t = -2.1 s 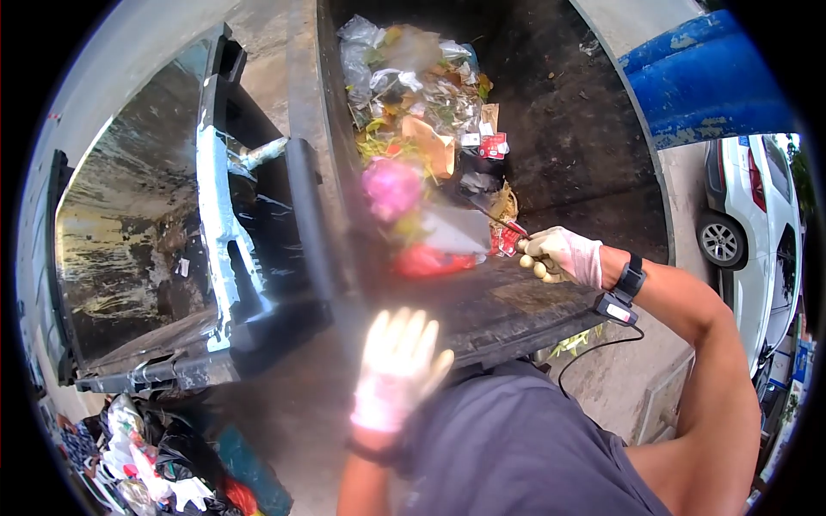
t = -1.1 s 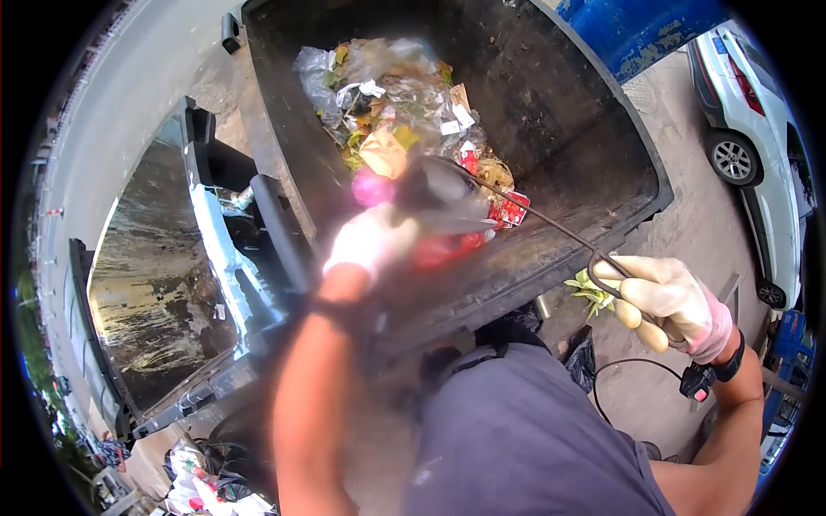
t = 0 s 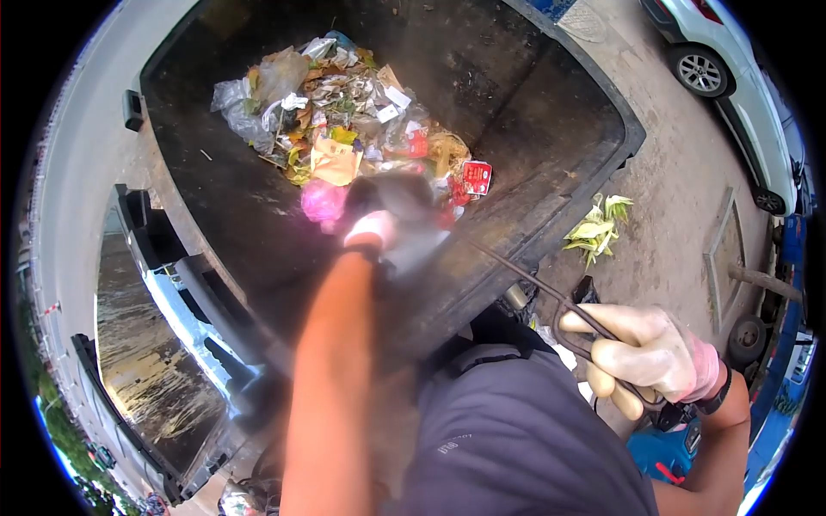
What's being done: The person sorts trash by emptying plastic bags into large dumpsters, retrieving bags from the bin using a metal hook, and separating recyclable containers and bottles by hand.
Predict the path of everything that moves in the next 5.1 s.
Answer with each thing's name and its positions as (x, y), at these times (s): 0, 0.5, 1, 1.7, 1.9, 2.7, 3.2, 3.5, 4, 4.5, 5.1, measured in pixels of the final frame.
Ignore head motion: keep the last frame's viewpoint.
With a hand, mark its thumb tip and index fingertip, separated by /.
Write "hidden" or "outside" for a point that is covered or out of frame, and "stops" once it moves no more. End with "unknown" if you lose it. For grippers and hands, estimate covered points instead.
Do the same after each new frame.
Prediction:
long metal hook: (529, 277) (458, 261) (396, 326) (305, 390) (299, 387) (434, 228) (455, 227) (467, 230) (504, 224) (541, 168) (515, 68)
clear plastic bag: (413, 243) (345, 249) (269, 214) (381, 473) hidden hidden hidden hidden hidden hidden hidden
black plastic bag: (391, 196) (391, 196) (391, 196) (391, 196) (391, 196) (376, 196) (393, 202) (394, 200) (388, 205) (365, 210) (220, 153)
left hand: (397, 233)/(390, 227) (316, 247)/(293, 245) (213, 378)/(203, 378) outside (444, 492)/(433, 492) (330, 209)/(329, 211) (369, 189)/(347, 187) (352, 186)/(351, 191) (346, 194)/(353, 191) (321, 187)/(326, 189) unknown
right hand: (608, 352)/(573, 329) (558, 278)/(527, 271) (545, 294)/(514, 285) (493, 316)/(464, 310) (482, 313)/(455, 305) (541, 277)/(516, 267) (562, 304)/(532, 294) (563, 304)/(536, 291) (608, 280)/(580, 280) (636, 281)/(620, 248) (626, 276)/(606, 252)

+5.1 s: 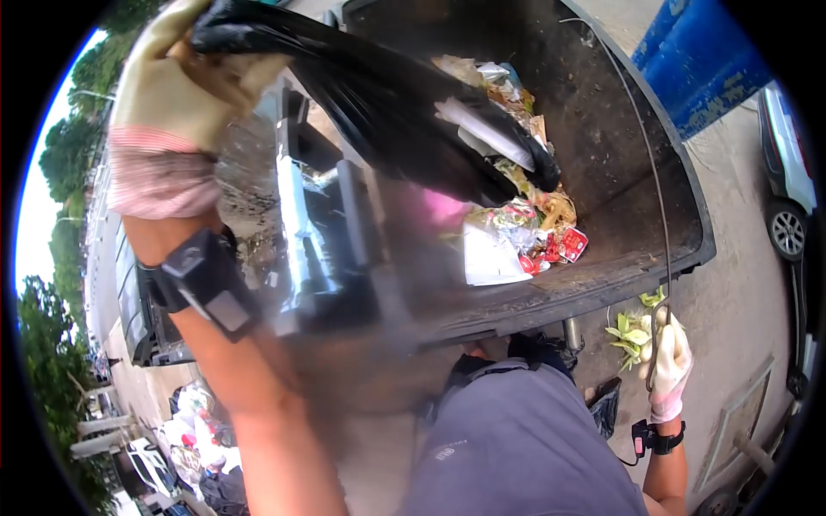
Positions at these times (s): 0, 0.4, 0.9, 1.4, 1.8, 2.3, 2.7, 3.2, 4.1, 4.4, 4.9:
long metal hook: (652, 161) (537, 157) (363, 279) (256, 374) (250, 464) (230, 463) (236, 457) (238, 449) stops
black plastic bag: (394, 110) (220, 157) (166, 432) outside outside outside outside outside outside (284, 508) (273, 487)
clear plastic cup with red rim: hidden hidden hidden hidden hidden outside outside outside (310, 508) (285, 502) (216, 464)
white round plastic lids: (488, 133) (251, 110) (157, 378) (246, 495) outside outside outside outside hidden hidden (251, 478)
right hand: (669, 328)/(659, 311) (615, 331)/(601, 318) (497, 351)/(488, 352) (359, 425)/(362, 421) (281, 469)/(289, 466) (239, 457)/(234, 449) (235, 448)/(227, 444) (318, 508)/(322, 515) (313, 506)/(310, 506) (290, 499)/(285, 502) (210, 459)/(208, 459)

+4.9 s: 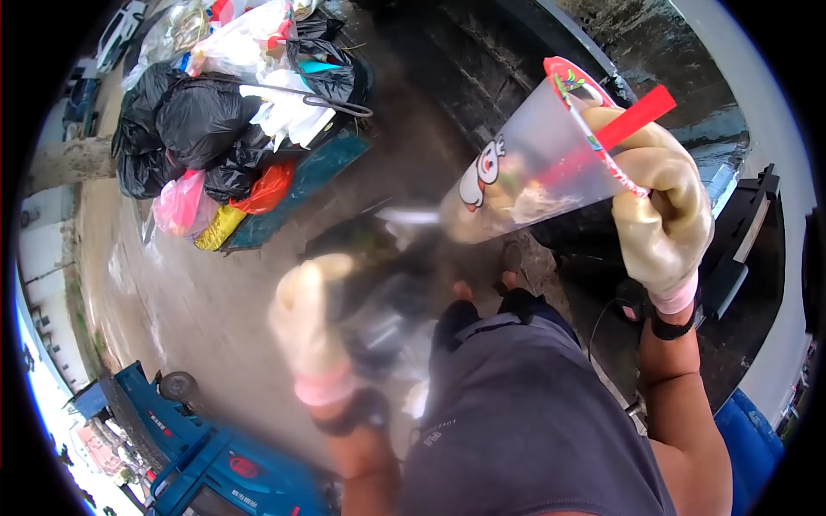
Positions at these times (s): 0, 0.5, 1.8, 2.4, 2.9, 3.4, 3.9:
black plastic bag: (377, 252) (518, 234) (554, 220) (552, 199) (516, 201) (514, 218) (419, 252)
clear plastic cup with red rim: (542, 161) (733, 221) (685, 379) (703, 360) (687, 376) (728, 292) (444, 155)
white round plastic lids: (410, 215) (536, 212) (570, 231) (577, 188) (547, 184) (540, 212) hidden
left hand: (327, 282)/(324, 249) (435, 279)/(453, 243) (478, 214)/(499, 176) (499, 220)/(516, 201) (466, 210)/(480, 214) (463, 222)/(473, 229) (474, 249)/(479, 254)
right hand: (619, 181)/(621, 173) (778, 224)/(775, 243) (698, 342)/(704, 342) (702, 345)/(711, 328) (687, 365)/(693, 346) (722, 296)/(749, 277) (437, 149)/(432, 122)

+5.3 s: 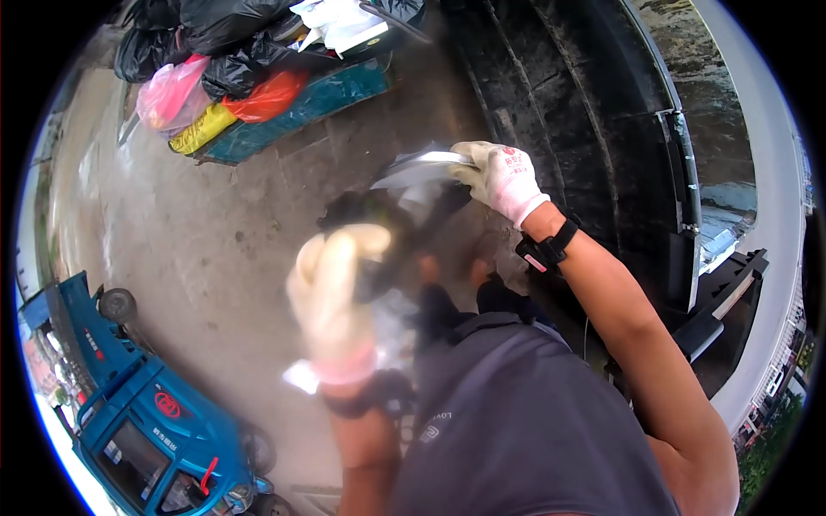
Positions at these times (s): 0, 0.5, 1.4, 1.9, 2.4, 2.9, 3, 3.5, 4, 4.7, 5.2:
black plastic bag: (394, 219) (419, 203) (460, 186) (469, 177) (513, 193) (550, 192) (553, 192) (522, 185) (481, 225) (445, 232) (468, 220)
white round plastic lids: (423, 168) (454, 171) (587, 170) (788, 235) (753, 271) (711, 257) (709, 259) (747, 229) (444, 107) hidden hidden
left hand: (364, 260)/(358, 221) (382, 230)/(383, 189) (408, 226)/(409, 191) (414, 228)/(419, 195) (438, 225)/(437, 189) (483, 212)/(491, 180) (482, 208)/(495, 178) (461, 212)/(480, 194) (460, 218)/(466, 217) (435, 270)/(451, 280) (388, 280)/(408, 285)
right hand: (458, 172)/(458, 161) (501, 184)/(505, 171) (650, 219)/(650, 192) (773, 286)/(783, 276) (748, 311)/(743, 304) (704, 296)/(710, 289) (708, 293)/(712, 287) (757, 272)/(759, 268) (532, 142)/(543, 127) (505, 216)/(515, 202) (566, 202)/(555, 202)

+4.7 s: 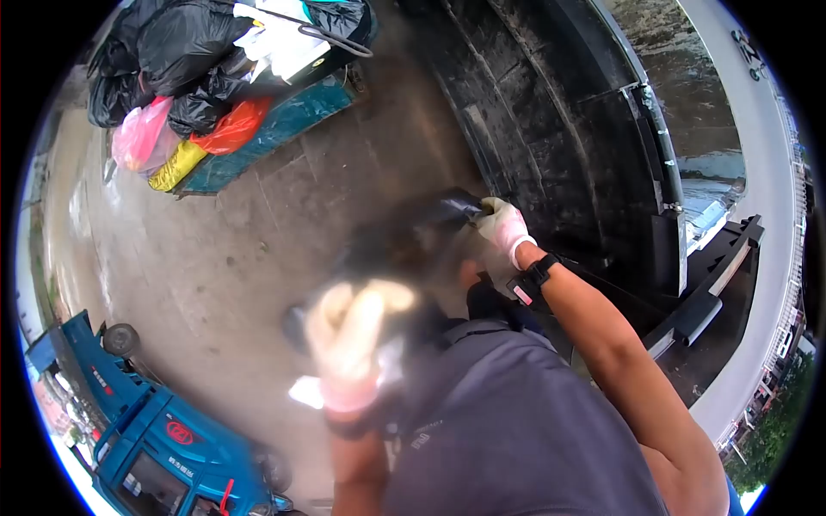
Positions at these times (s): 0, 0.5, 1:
black plastic bag: (407, 245) (415, 235) (468, 235)
left hand: (373, 295)/(395, 302) (330, 309)/(353, 311) (357, 335)/(380, 314)
right hand: (477, 218)/(486, 201) (528, 199)/(515, 201) (611, 205)/(616, 230)

